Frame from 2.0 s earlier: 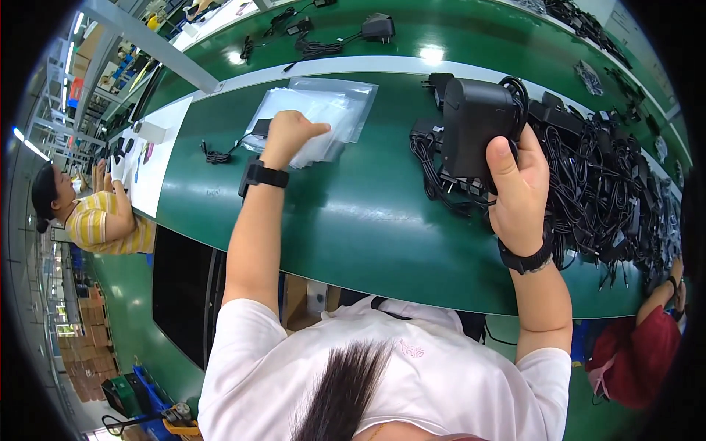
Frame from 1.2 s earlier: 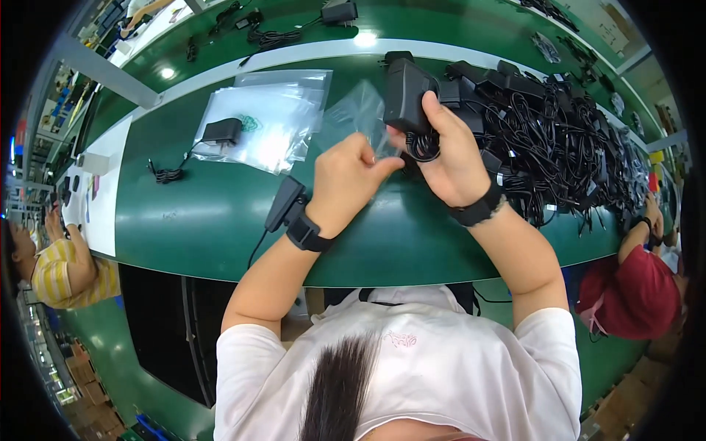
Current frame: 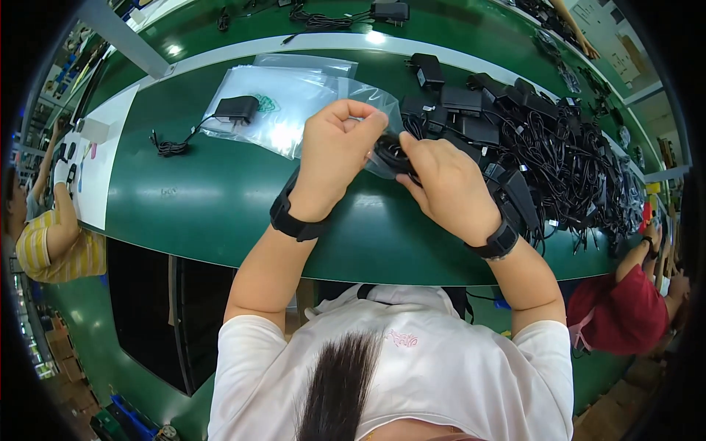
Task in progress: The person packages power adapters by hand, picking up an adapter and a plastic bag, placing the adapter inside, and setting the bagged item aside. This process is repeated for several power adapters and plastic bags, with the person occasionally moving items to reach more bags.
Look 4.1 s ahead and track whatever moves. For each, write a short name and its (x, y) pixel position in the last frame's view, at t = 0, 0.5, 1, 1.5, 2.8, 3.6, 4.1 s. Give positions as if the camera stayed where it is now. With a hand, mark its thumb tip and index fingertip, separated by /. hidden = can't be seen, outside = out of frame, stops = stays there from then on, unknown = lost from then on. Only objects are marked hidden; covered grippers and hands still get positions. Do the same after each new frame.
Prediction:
black power adapter with cable: (395, 154) (410, 108) (403, 81) (372, 79) (363, 113) (333, 105) (337, 109)
clear plastic bag: (373, 123) (396, 75) (395, 69) (388, 73) (384, 120) (373, 100) (375, 109)
left hand: (385, 118)/(382, 120) (414, 142)/(402, 140) (439, 152)/(432, 142) (450, 136)/(431, 91) (373, 112)/(376, 98) (332, 99)/(353, 82) (341, 104)/(359, 90)
right hand: (407, 179)/(404, 136) (414, 120)/(407, 109) (411, 100)/(404, 65) (388, 118)/(414, 47) (381, 128)/(377, 82) (408, 100)/(418, 75) (399, 112)/(403, 105)

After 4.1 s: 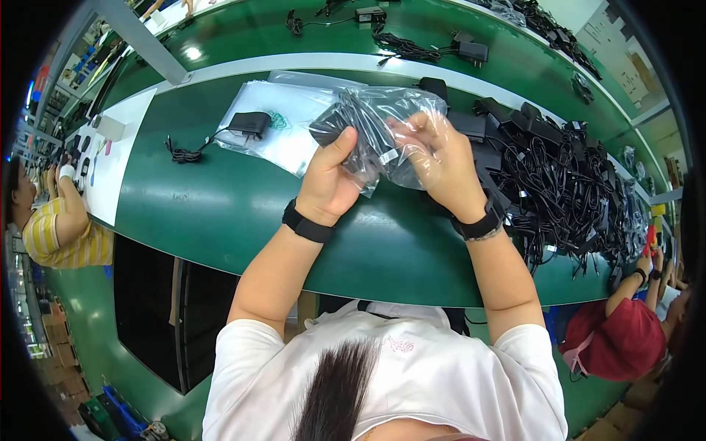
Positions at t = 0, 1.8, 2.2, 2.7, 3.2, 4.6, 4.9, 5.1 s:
black power adapter with cable: (346, 132) (383, 150) (382, 156) (497, 50) hidden (583, 105) stops
clear plastic bag: (382, 135) (384, 133) (386, 148) (495, 48) hidden (583, 104) stops
black power adapter with cable: (472, 52) (472, 52) (472, 52) (472, 52) (472, 52) (643, 113) (635, 107) (619, 109)
left hand: (350, 129)/(368, 115) (353, 133)/(354, 135) (358, 123)/(366, 123) (322, 127)/(323, 119) (327, 130)/(330, 128) (405, 153)/(406, 145) (519, 193)/(524, 138) (500, 150)/(508, 126)
right hand: (405, 138)/(409, 131) (416, 108)/(380, 116) (398, 131)/(383, 127) (516, 56)/(504, 47) (532, 76)/(525, 62) (619, 98)/(604, 78) (613, 106)/(609, 93) (604, 102)/(605, 84)

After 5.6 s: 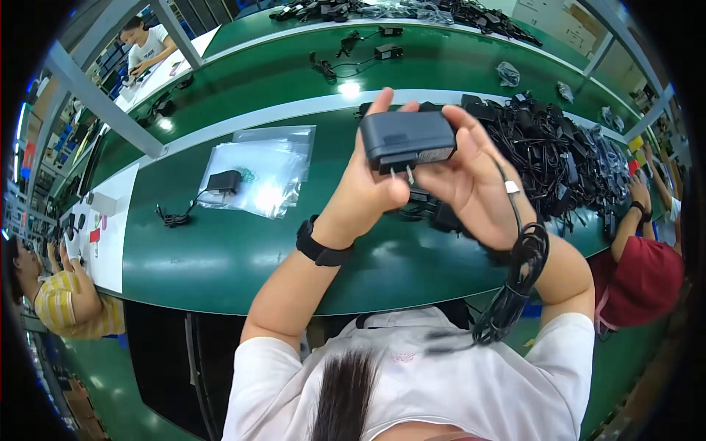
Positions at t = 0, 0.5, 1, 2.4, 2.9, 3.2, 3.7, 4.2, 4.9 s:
black power adapter with cable: (407, 138) (267, 148) (361, 199) (282, 199) (308, 196) (322, 191) (340, 190) (391, 153) (389, 153)
left hand: (404, 184)/(402, 104) (285, 143)/(251, 121) (368, 196)/(348, 172) (319, 188)/(277, 166) (322, 186)/(297, 167) (330, 184)/(301, 168) (348, 188)/(320, 170) (298, 186)/(281, 166) (250, 173)/(248, 183)
right hand: (471, 129)/(440, 113) (368, 244)/(351, 219) (377, 157)/(361, 154) (364, 179)/(347, 188) (351, 176)/(340, 160) (353, 189)/(345, 167) (356, 192)/(353, 165) (388, 155)/(391, 137) (387, 152)/(389, 138)

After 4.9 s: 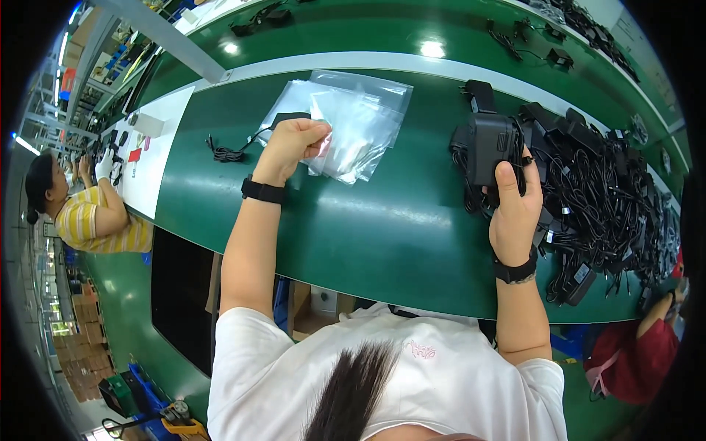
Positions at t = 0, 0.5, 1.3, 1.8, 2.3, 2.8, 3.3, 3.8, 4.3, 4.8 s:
black power adapter with cable: (492, 150) (435, 117) (402, 190) (406, 116) (407, 118) (410, 89) (382, 119) (376, 126) (362, 116) (343, 119)
clear plastic bag: (347, 135) (395, 157) (396, 179) (385, 88) (402, 104) (425, 95) (406, 135) (410, 146) (399, 132) (385, 111)
left hand: (327, 124)/(322, 134) (414, 174)/(383, 173) (408, 138)/(398, 149) (431, 154)/(417, 161) (451, 160)/(439, 160) (450, 152)/(423, 133) (386, 119)/(400, 110) (402, 142)/(408, 120) (388, 130)/(394, 108) (368, 121)/(373, 105)
right hand: (505, 162)/(506, 140) (465, 125)/(438, 126) (407, 192)/(401, 165) (419, 137)/(429, 102) (415, 141)/(417, 115) (423, 124)/(456, 75) (404, 140)/(413, 104) (419, 134)/(410, 118) (421, 119)/(410, 96) (444, 98)/(439, 99)

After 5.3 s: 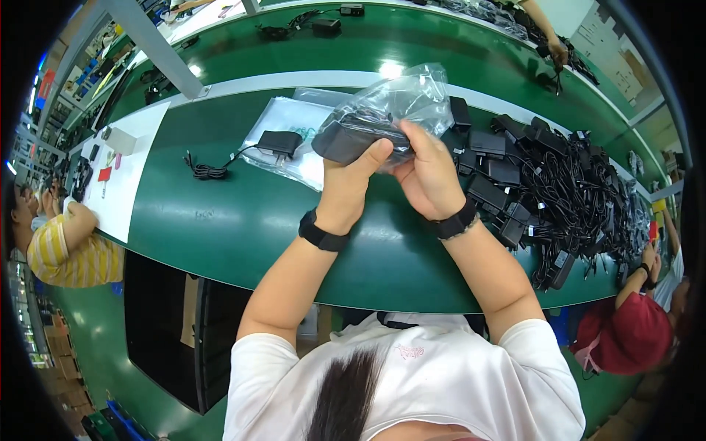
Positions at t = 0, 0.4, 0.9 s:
black power adapter with cable: (353, 140) (370, 154) (388, 163)
clear plastic bag: (392, 116) (397, 132) (390, 127)
left hand: (388, 144)/(377, 119) (388, 143)/(373, 124) (356, 125)/(371, 134)
right hand: (411, 121)/(385, 121) (406, 139)/(398, 130) (416, 128)/(387, 135)

